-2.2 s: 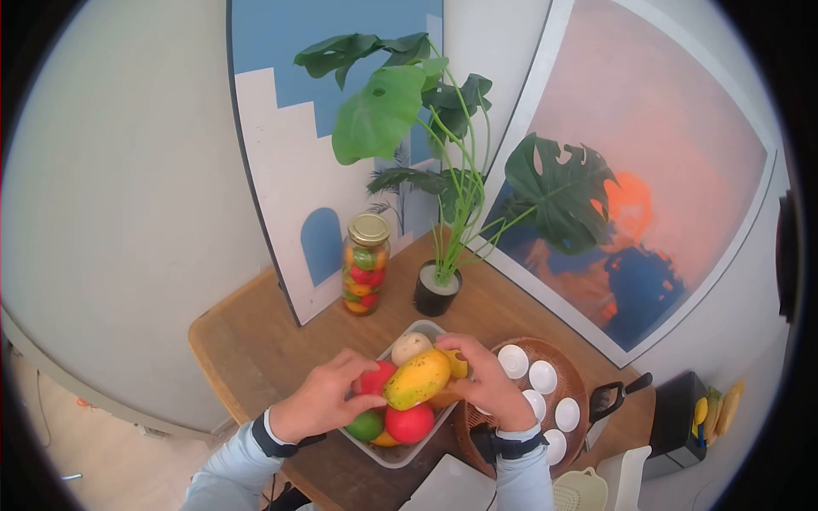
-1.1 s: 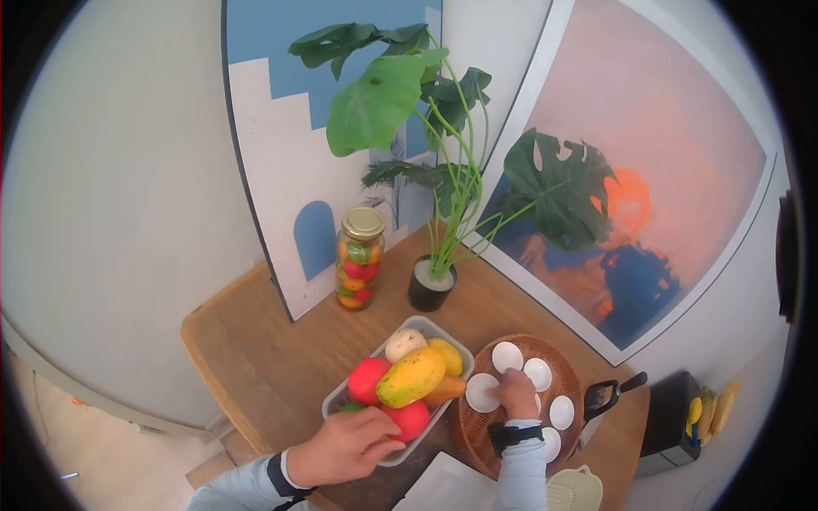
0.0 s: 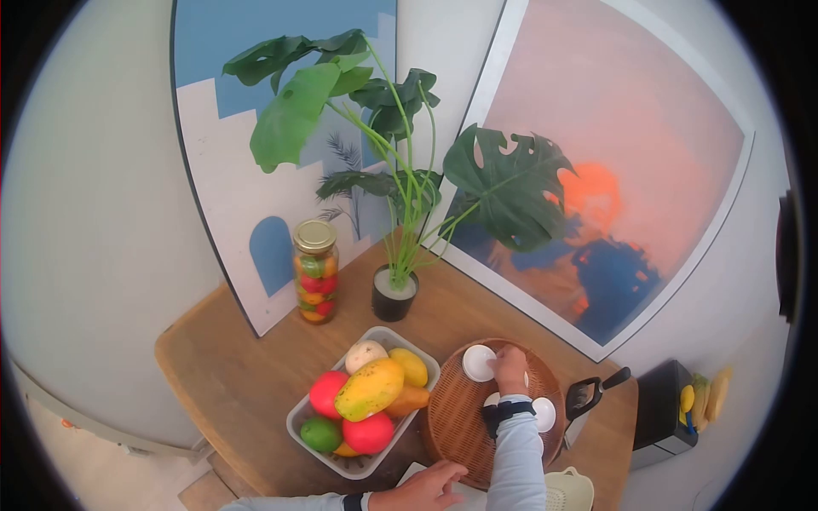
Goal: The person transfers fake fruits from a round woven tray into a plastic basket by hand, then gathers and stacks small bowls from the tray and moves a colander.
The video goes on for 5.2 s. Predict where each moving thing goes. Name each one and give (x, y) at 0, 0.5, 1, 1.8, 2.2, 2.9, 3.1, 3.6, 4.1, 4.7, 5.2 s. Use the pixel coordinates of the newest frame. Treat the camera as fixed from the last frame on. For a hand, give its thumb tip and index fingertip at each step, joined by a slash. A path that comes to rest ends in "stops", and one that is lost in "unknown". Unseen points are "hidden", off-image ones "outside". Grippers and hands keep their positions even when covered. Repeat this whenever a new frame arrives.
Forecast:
small white bowl: (479, 363) (490, 355) (514, 376) (514, 378) (518, 387) (502, 409) (518, 405) (542, 411) (544, 408) (539, 448) (538, 450)
left hand: (457, 494)/(464, 474) (474, 474)/(472, 457) (498, 438)/(484, 421) (509, 377)/(507, 373) (513, 391)/(512, 381) (499, 418)/(496, 412) (514, 414)/(512, 409) (536, 420)/(533, 415) (537, 411)/(537, 412) (526, 454)/(528, 446) (526, 450)/(527, 446)
right hand: (488, 362)/(497, 359) (499, 354)/(505, 352) (524, 375)/(528, 371) (521, 378)/(525, 380) (527, 383)/(530, 385) (510, 404)/(514, 402) (525, 401)/(529, 399) (548, 407)/(554, 400) (548, 400)/(550, 396) (541, 434)/(543, 429) (535, 443)/(539, 435)

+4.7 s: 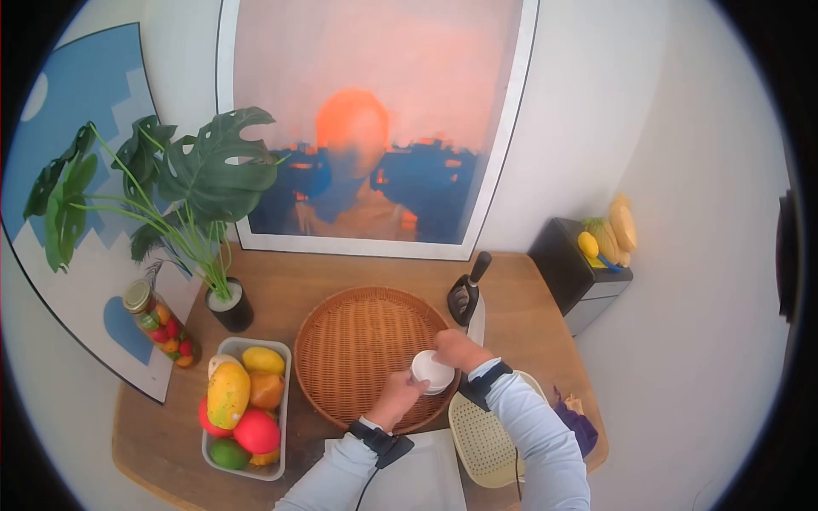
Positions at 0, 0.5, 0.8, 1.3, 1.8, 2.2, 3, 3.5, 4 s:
small white bowl: (432, 370) (433, 373) (425, 371) (393, 405) (390, 441) (485, 368) (494, 367) (488, 371) (488, 371)
left hand: (427, 381)/(428, 373) (424, 378)/(427, 373) (416, 375)/(416, 367) (392, 401)/(384, 380) (382, 424)/(376, 401) (399, 424)/(401, 419) (382, 422)/(388, 422) (376, 431)/(380, 427) (323, 480)/(314, 467)
right hand: (436, 355)/(437, 349) (435, 366)/(438, 356) (429, 362)/(434, 351) (406, 384)/(412, 371) (396, 411)/(389, 402) (485, 348)/(482, 343) (497, 364)/(498, 355) (508, 349)/(513, 337) (455, 465)/(459, 441)

